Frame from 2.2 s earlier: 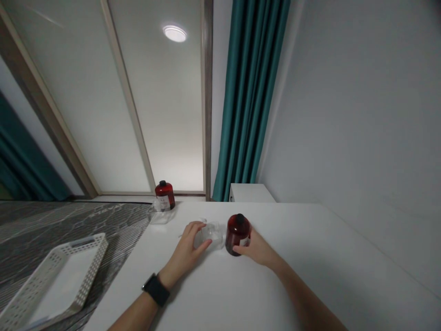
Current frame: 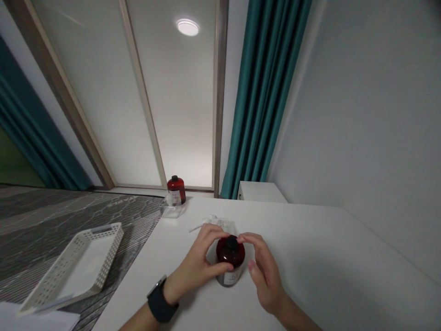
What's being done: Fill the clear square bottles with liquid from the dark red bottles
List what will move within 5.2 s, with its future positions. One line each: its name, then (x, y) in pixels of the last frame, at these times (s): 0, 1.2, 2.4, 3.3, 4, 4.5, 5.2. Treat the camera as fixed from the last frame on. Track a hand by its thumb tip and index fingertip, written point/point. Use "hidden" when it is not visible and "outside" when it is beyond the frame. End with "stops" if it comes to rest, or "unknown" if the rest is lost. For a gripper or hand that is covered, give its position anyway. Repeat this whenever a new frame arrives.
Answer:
left hand: (234, 268)/(231, 237) (234, 265)/(233, 237) (235, 265)/(234, 237) (224, 253)/(231, 239) (225, 256)/(229, 247) (224, 255)/(233, 242) (227, 255)/(232, 249)
right hand: (251, 261)/(243, 242) (246, 261)/(243, 236) (240, 245)/(243, 223) (235, 249)/(243, 223) (238, 254)/(235, 251) (238, 258)/(236, 241) (233, 255)/(233, 245)

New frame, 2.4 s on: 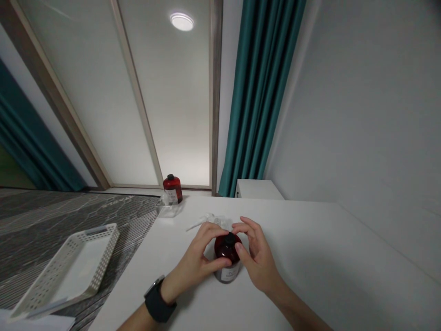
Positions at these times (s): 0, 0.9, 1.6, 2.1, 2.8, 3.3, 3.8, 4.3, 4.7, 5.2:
black bottle cap: (230, 238) (231, 240) (228, 248) (233, 247) (228, 247) (224, 245) (181, 222) stops
left hand: (232, 263)/(231, 235) (221, 250)/(228, 237) (221, 254)/(225, 244) (221, 253)/(229, 239) (223, 253)/(229, 246) (219, 249)/(229, 238) (181, 226)/(185, 221) (176, 225)/(182, 214) (208, 230)/(207, 213) (214, 237)/(213, 217)
right hand: (237, 243)/(240, 221) (231, 247)/(240, 221) (235, 252)/(231, 248) (234, 255)/(232, 239) (230, 253)/(230, 243) (235, 249)/(230, 245) (238, 255)/(237, 232) (235, 261)/(237, 231) (230, 272)/(232, 230) (239, 268)/(237, 228)

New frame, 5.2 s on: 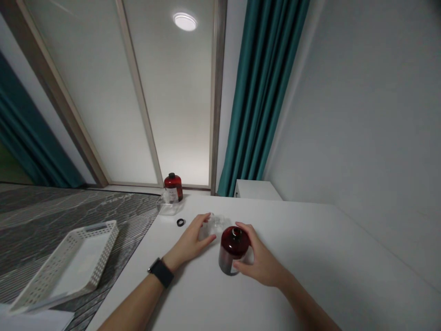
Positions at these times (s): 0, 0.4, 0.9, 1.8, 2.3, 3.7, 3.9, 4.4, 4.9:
clear square bottle: (218, 229) (218, 229) (218, 229) (219, 231) (213, 235) (205, 238) stops
dark red bottle: (234, 250) (233, 248) (236, 247) (239, 248) (247, 243) (246, 243) stops
left hand: (214, 235)/(213, 216) (213, 235)/(213, 216) (213, 235)/(212, 216) (216, 242)/(212, 213) (215, 244)/(212, 222) (218, 253)/(215, 221) (218, 251)/(215, 222) (213, 251)/(213, 219) (219, 255)/(216, 223)
right hand: (238, 265)/(236, 226) (227, 258)/(237, 223) (245, 259)/(239, 223) (233, 262)/(240, 221) (240, 248)/(246, 221) (240, 254)/(243, 219) (239, 254)/(242, 220) (237, 258)/(239, 223) (241, 257)/(238, 221)

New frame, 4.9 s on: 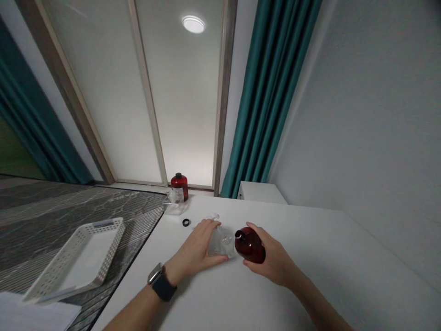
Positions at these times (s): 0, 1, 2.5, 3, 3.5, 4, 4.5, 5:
dark red bottle: (251, 246) (252, 246) (253, 240) (253, 238) (253, 236) (252, 234) stops
right hand: (248, 260)/(245, 224) (252, 260)/(242, 226) (256, 255)/(240, 221) (256, 253)/(240, 219) (256, 253)/(238, 219) (255, 249)/(236, 218) stops

